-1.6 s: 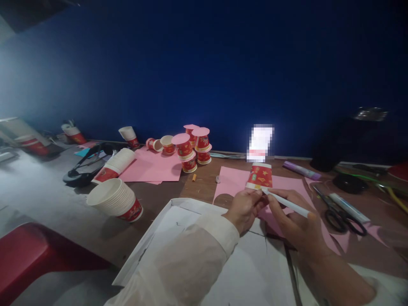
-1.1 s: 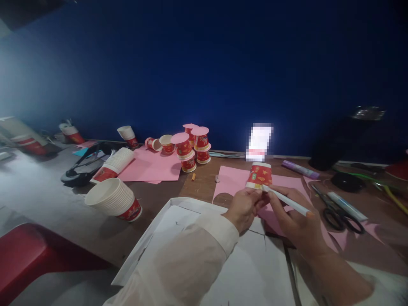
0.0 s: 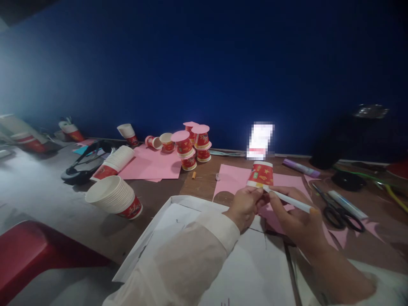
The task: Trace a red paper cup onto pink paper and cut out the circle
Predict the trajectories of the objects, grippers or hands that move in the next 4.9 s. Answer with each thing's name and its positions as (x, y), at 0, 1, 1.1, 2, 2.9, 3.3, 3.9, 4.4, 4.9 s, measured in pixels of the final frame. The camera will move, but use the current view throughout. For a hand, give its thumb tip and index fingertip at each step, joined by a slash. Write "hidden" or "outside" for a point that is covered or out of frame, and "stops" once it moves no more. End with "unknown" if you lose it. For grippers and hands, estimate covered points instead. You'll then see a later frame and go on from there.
white marker with orange end: (291, 201) (292, 199) (292, 199) (298, 198) (302, 199) (299, 199) (295, 197) stops
left hand: (271, 187)/(268, 191) (273, 188)/(270, 193) (273, 188)/(268, 193) (277, 191)/(271, 198) (273, 189)/(269, 193) stops

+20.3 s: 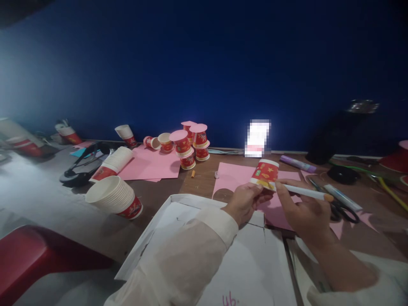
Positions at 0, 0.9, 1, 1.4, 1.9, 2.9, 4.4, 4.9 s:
left hand: (268, 182)/(267, 187) (270, 184)/(269, 189) (270, 185)/(270, 189) (271, 186)/(271, 192) (272, 187)/(271, 192) (274, 187)/(272, 194) (279, 190)/(278, 196) (280, 190)/(279, 196)

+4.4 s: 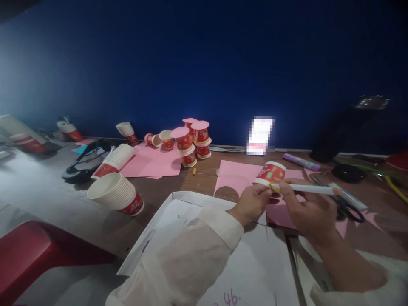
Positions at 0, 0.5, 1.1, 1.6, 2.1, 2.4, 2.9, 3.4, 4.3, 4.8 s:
red paper cup: (270, 177) (272, 177) (268, 175) (265, 168) stops
white marker with orange end: (308, 189) (312, 188) (314, 192) (314, 196) (303, 193) (303, 192) (305, 191) (302, 191) (312, 194) (310, 192)
left hand: (283, 188)/(281, 194) (284, 188)/(282, 194) (276, 184)/(277, 189) (269, 176)/(269, 178) (272, 178)/(271, 179) (271, 178)/(270, 179) (271, 177)/(270, 179) (271, 178)/(270, 180) (269, 176)/(269, 178) (266, 175)/(267, 177)

